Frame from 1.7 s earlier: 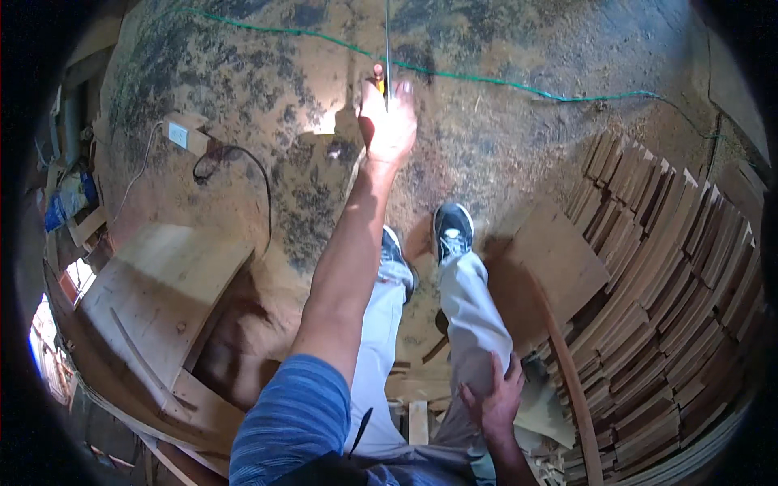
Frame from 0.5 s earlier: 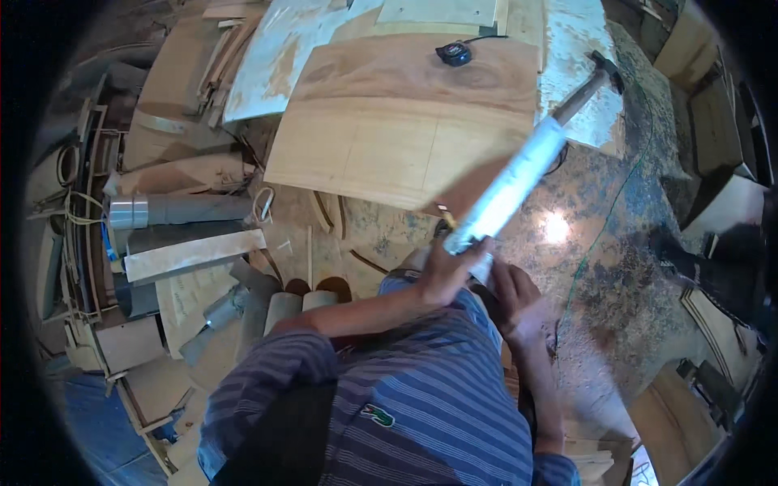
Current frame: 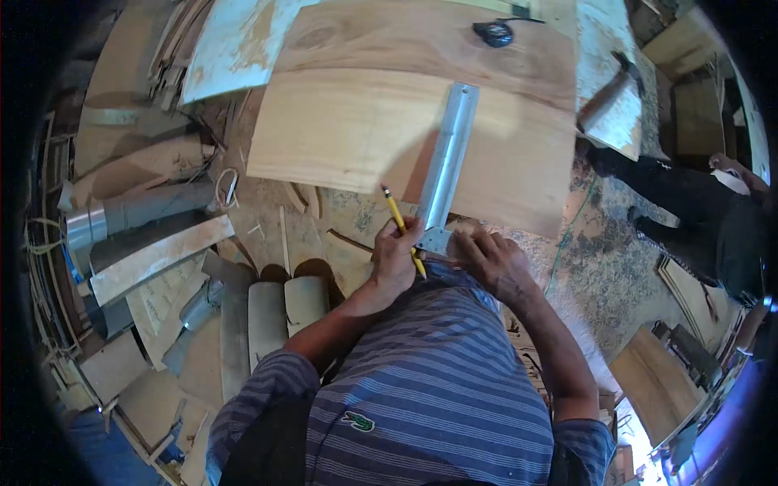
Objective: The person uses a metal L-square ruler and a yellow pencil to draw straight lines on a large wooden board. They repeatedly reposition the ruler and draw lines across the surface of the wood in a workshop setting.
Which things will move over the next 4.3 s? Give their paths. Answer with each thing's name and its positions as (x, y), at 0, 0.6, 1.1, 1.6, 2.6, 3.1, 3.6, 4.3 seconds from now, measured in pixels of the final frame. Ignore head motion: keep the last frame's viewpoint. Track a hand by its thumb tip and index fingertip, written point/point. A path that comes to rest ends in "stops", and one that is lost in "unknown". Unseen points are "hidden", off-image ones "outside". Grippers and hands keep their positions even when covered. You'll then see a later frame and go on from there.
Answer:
metal L-square ruler: (441, 182) (419, 158) (416, 153) (418, 156) (406, 157) (410, 160) (422, 159) (421, 155)
yellow pencil: (404, 231) (386, 208) (382, 208) (380, 204) (369, 215) (373, 215) (349, 117) (381, 89)
left hand: (416, 219)/(415, 224) (402, 197)/(404, 201) (398, 200)/(398, 203) (401, 200)/(398, 205) (383, 205)/(384, 213) (381, 203)/(385, 217) (361, 91)/(378, 103) (403, 76)/(403, 80)
right hand: (462, 264)/(459, 227) (446, 230)/(425, 192) (445, 213)/(419, 190) (446, 219)/(420, 192) (414, 222)/(405, 195) (421, 222)/(407, 198) (429, 223)/(415, 199) (430, 223)/(414, 198)

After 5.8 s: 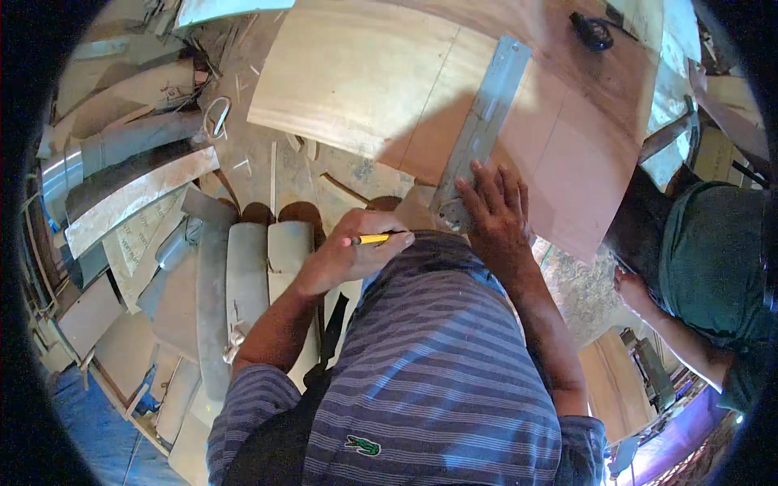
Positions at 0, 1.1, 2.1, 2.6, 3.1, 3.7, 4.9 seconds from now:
metal L-square ruler: (478, 140) (485, 157) (433, 123) (429, 128) (433, 117) (436, 124) (438, 127)
yellow pencil: (377, 238) (409, 220) (333, 178) stops
left hand: (409, 236)/(397, 240) (412, 230)/(413, 184) (341, 184)/(349, 149) (342, 183)/(348, 147) (343, 186)/(346, 151) (343, 190)/(345, 152) (343, 187)/(352, 151)
right hand: (473, 213)/(462, 182) (464, 209)/(466, 191) (405, 175)/(411, 172) stops

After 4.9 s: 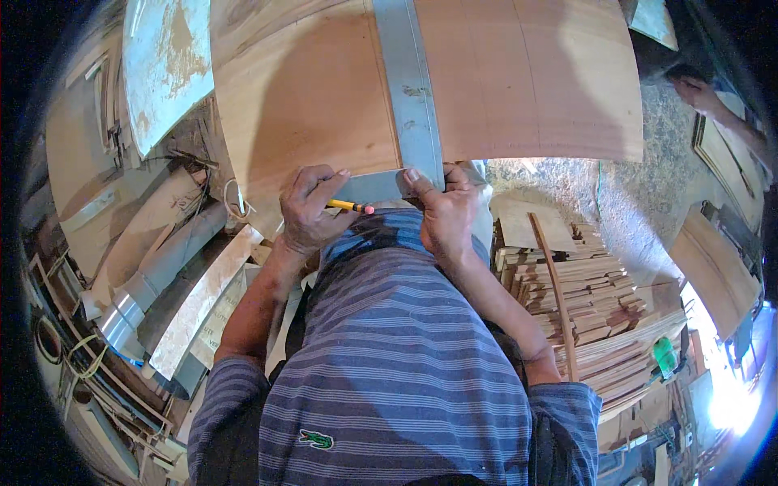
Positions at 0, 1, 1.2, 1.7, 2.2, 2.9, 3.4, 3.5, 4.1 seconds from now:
metal L-square ruler: (413, 103) (410, 98) (409, 101) (412, 102) (412, 101) (584, 174) (578, 191) (569, 184) (562, 127)
yellow pencil: (343, 205) (338, 207) (338, 206) (337, 206) (344, 205) (376, 192) (535, 168) (537, 162) (549, 124)
left hand: (361, 209)/(347, 173) (362, 210)/(345, 179) (362, 209)/(345, 178) (365, 211)/(346, 177) (364, 209)/(346, 179) (432, 254)/(436, 199) (550, 192)/(548, 184) (552, 178)/(549, 170) (548, 131)/(549, 125)
right hand: (410, 171)/(418, 165) (409, 174)/(416, 174) (408, 172)/(414, 173) (409, 173)/(416, 169) (412, 173)/(416, 170) (516, 214)/(523, 205) (554, 197)/(545, 191) (542, 192)/(535, 191) (479, 223)/(490, 228)

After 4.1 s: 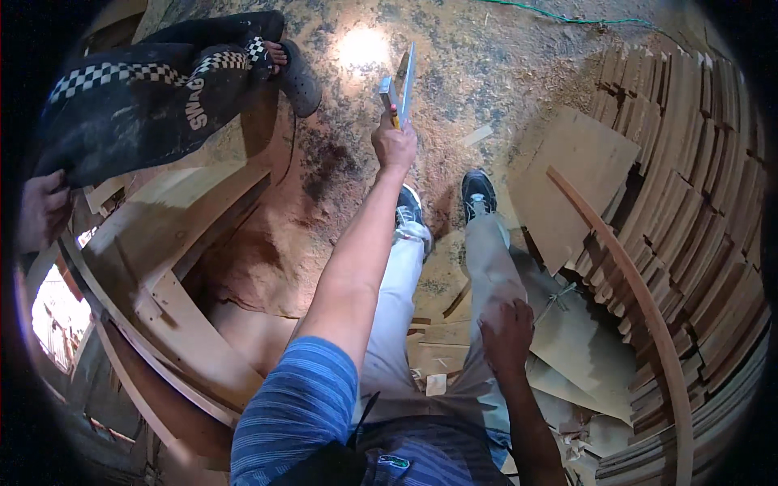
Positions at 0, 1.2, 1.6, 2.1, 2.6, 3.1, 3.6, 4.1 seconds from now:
metal L-square ruler: (404, 91) (409, 79) (522, 180) hidden (219, 455) (247, 435) stops
yellow pencil: (394, 118) (402, 106) (471, 235) outside outside (315, 469) stops
left hand: (407, 121)/(398, 115) (410, 110)/(402, 104) (485, 210)/(486, 205) outside outside (297, 468)/(313, 471) (297, 465)/(314, 463) (298, 459)/(310, 461)
right hand: (483, 326)/(506, 305) (487, 322)/(507, 302) (484, 313)/(502, 291) outside outside (293, 467)/(272, 460) (298, 465)/(272, 460) (295, 462)/(262, 454)

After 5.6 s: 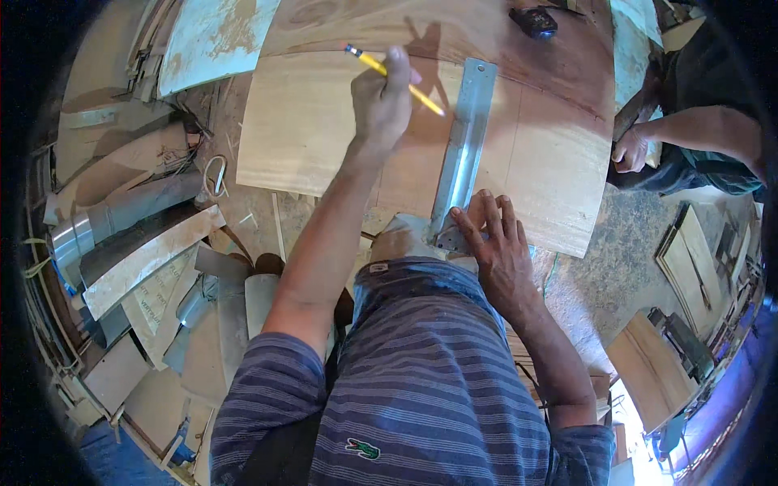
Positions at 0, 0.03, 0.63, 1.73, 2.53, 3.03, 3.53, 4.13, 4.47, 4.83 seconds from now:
metal L-square ruler: (461, 164) (460, 165) (461, 164) (464, 162) (459, 166) (455, 160) (446, 174) (417, 161) stops
yellow pencil: (395, 80) (395, 74) (426, 70) (415, 103) (396, 200) (419, 247) (363, 250) (324, 221) (322, 216) (321, 213)
left hand: (398, 55)/(412, 79) (404, 48)/(416, 71) (462, 56)/(460, 60) (439, 88)/(439, 94) (432, 183)/(428, 179) (437, 232)/(438, 245) (399, 268)/(385, 221) (336, 225)/(341, 195) (332, 219)/(340, 188) (337, 224)/(343, 192)
right hand: (482, 244)/(459, 208) (481, 245)/(459, 208) (483, 246)/(459, 208) (486, 245)/(459, 208) (488, 242)/(460, 206) (473, 244)/(461, 206) (393, 245)/(421, 221) (366, 221)/(380, 209) (375, 208)/(380, 202) (381, 209)/(387, 200)

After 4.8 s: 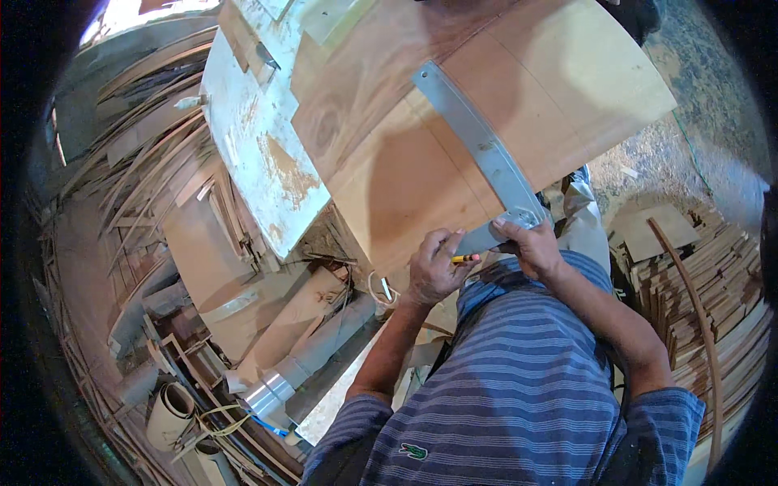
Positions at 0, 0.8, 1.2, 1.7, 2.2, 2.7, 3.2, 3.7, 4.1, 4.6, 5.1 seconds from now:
metal L-square ruler: (492, 156) (494, 158) (491, 150) (492, 151) (492, 155) (487, 150) (492, 153) (496, 150) (495, 146) (455, 174) (463, 177)
yellow pencil: (458, 259) (458, 262) (459, 263) (459, 264) (455, 264) (458, 265) (456, 265) (461, 264) (467, 262) (454, 263) (485, 250)
left hand: (478, 259)/(462, 230) (480, 261)/(464, 231) (481, 263)/(464, 232) (482, 262)/(465, 234) (477, 261)/(462, 232) (480, 265)/(465, 233) (479, 263)/(465, 233) (484, 265)/(466, 232) (489, 263)/(469, 232) (472, 260)/(487, 238) (495, 230)/(500, 237)
right hand: (499, 221)/(501, 210) (499, 220)/(498, 212) (501, 223)/(501, 211) (502, 223)/(504, 211) (499, 224)/(500, 215) (502, 225)/(502, 210) (501, 224)/(503, 214) (504, 221)/(505, 209) (511, 221)/(510, 215) (506, 232)/(497, 207) (530, 223)/(496, 207)

